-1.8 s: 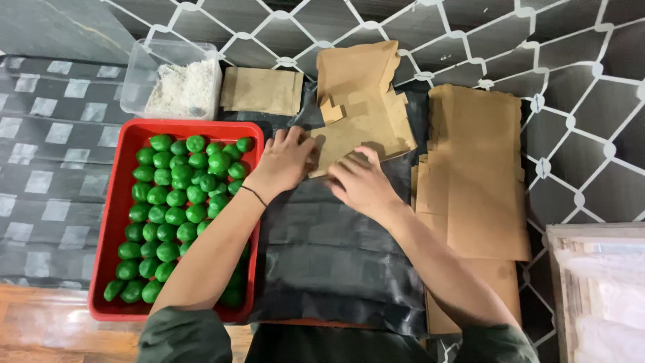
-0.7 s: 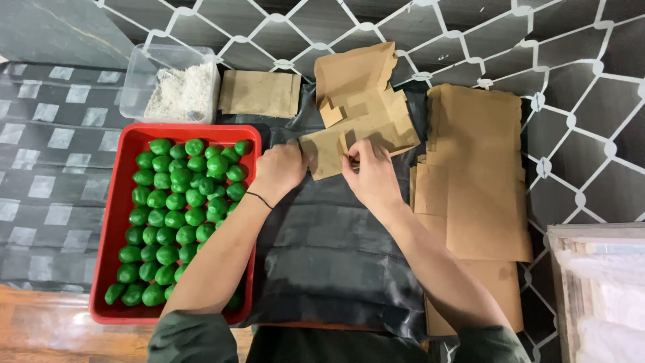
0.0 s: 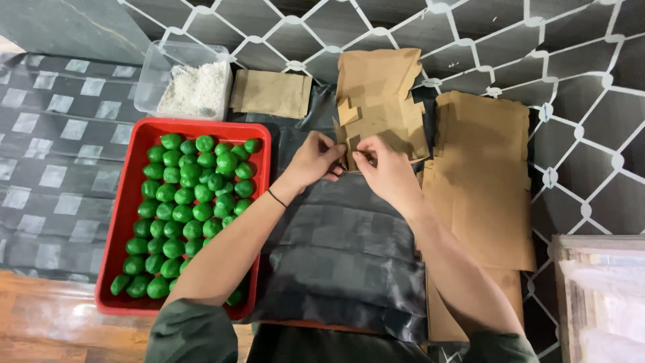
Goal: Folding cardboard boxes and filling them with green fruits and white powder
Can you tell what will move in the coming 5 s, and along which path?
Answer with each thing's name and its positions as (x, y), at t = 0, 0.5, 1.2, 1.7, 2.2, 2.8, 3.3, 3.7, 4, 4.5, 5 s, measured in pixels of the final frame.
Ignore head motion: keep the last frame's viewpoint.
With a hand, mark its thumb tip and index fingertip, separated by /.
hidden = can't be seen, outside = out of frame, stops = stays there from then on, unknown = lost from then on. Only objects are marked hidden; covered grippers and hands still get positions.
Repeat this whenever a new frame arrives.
left hand: (345, 148)/(335, 148) (342, 157)/(343, 166) (344, 157)/(345, 166) (347, 156)/(347, 163) (349, 155)/(347, 162) (357, 150)/(344, 166) (351, 154)/(337, 160) (355, 160)/(343, 160) (354, 157)/(339, 160) (356, 158)/(341, 161) (352, 159)/(334, 161)
right hand: (354, 157)/(359, 148) (358, 157)/(361, 157) (357, 154)/(358, 158) (358, 152)/(358, 160) (360, 157)/(355, 156) (359, 157)/(361, 160) (362, 159)/(370, 169) (362, 157)/(360, 160) (396, 135)/(395, 130) (409, 159)/(424, 128) (404, 166)/(404, 166)

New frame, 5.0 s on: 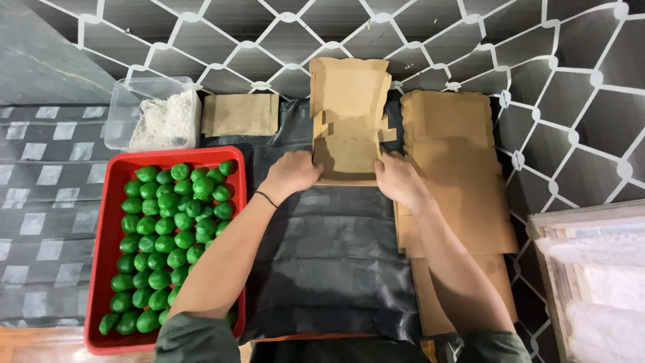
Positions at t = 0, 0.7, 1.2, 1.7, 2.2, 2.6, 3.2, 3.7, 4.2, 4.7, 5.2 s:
brown cardboard box with hinged lid: (349, 123) (344, 121) (347, 121) (350, 128) (343, 126) (349, 139) (344, 136) (345, 148) stops
left hand: (324, 168)/(309, 172) (318, 166)/(309, 168) (343, 119)/(334, 97) (335, 79)/(343, 65) (316, 89)/(293, 76) (319, 108)/(317, 101) (315, 113)/(307, 106) (323, 124)/(296, 87) (337, 138)/(341, 135) (368, 144)/(373, 130) (359, 154)/(371, 140)
right hand: (376, 168)/(377, 167) (372, 135)/(377, 112) (376, 136)/(372, 118) (382, 141)/(374, 121) (381, 139)/(368, 126) (377, 131)/(390, 110) (376, 128)/(381, 118) (366, 137)/(361, 125) (371, 140)/(364, 129) (377, 154)/(382, 139) (378, 156)/(384, 150)

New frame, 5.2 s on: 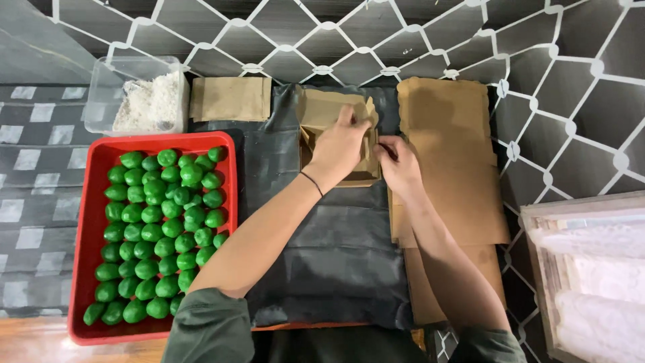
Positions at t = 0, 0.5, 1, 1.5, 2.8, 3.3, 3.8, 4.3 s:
left hand: (354, 142)/(366, 128) (372, 140)/(370, 134) (373, 147)/(365, 134) (370, 140)/(362, 133) (364, 134)/(364, 128) (366, 141)/(370, 129) (361, 127)/(363, 136) (362, 129)/(362, 135)
right hand: (374, 145)/(379, 139) (375, 142)/(376, 151) (376, 143)/(373, 150) (378, 135)/(375, 138) (369, 126)/(371, 127) stops

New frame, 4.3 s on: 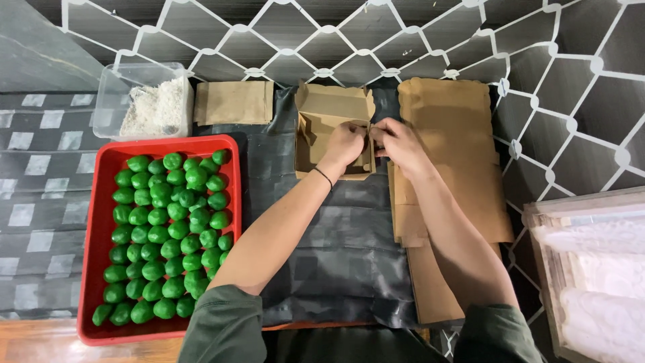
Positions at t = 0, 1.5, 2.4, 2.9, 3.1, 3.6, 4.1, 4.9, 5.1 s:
left hand: (364, 130)/(364, 136) (301, 135)/(302, 132) (299, 131)/(303, 136) (300, 131)/(304, 139) (301, 130)/(305, 138) (302, 129)/(306, 137) (305, 130)/(308, 139) (298, 130)/(302, 136) (300, 129)/(304, 135)
right hand: (373, 131)/(371, 132) (308, 123)/(311, 121) (311, 138)/(313, 133) (309, 139)/(311, 134) (311, 140)/(311, 134) (311, 138)/(310, 132) (307, 125)/(308, 130) (311, 132)/(311, 137) (311, 124)/(311, 132)

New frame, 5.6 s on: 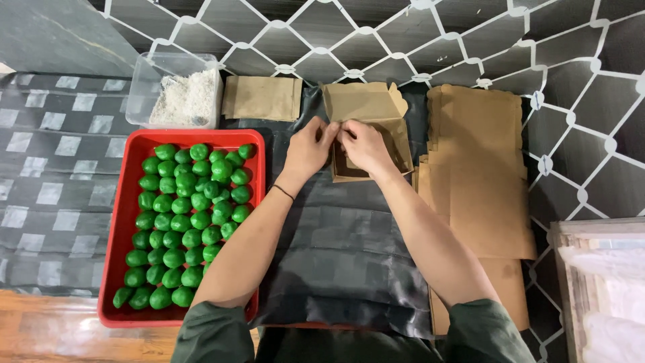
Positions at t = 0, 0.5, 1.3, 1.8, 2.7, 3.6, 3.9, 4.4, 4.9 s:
brown cardboard box with hinged lid: (368, 130) (368, 130) (372, 128) (364, 130) (367, 137) (373, 144) stops
left hand: (335, 123)/(329, 136) (334, 130)/(324, 138) (354, 129)/(332, 127) (329, 132)/(328, 126) (360, 321)/(365, 302) (330, 281)/(343, 276) (329, 306)/(338, 266) (327, 333)/(336, 290) (303, 337)/(309, 329)
right hand: (339, 132)/(338, 133) (339, 140)/(337, 137) (367, 176)/(362, 177) (403, 118)/(406, 102) (398, 116)/(405, 99) (407, 132)/(415, 107) (412, 122)/(419, 101) (426, 195)/(419, 178) (408, 333)/(395, 325)

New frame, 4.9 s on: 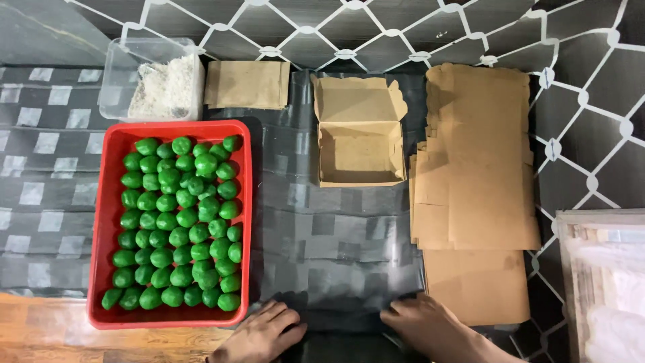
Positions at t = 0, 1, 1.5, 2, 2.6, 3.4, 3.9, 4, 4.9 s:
left hand: (295, 335)/(301, 327) (26, 280)/(38, 291) (19, 293)/(32, 298) (20, 238)/(22, 228) (304, 318)/(306, 315) (295, 323)/(293, 320) (311, 209)/(310, 200) (309, 138)/(303, 124) (322, 104)/(333, 55)
right hand: (403, 328)/(390, 319) (407, 155)/(416, 133) (399, 165)/(409, 137) (384, 327)/(388, 308) (397, 323)/(398, 317) (399, 322)/(403, 325) (420, 160)/(419, 141) (417, 124)/(428, 102) (417, 101)/(438, 52)

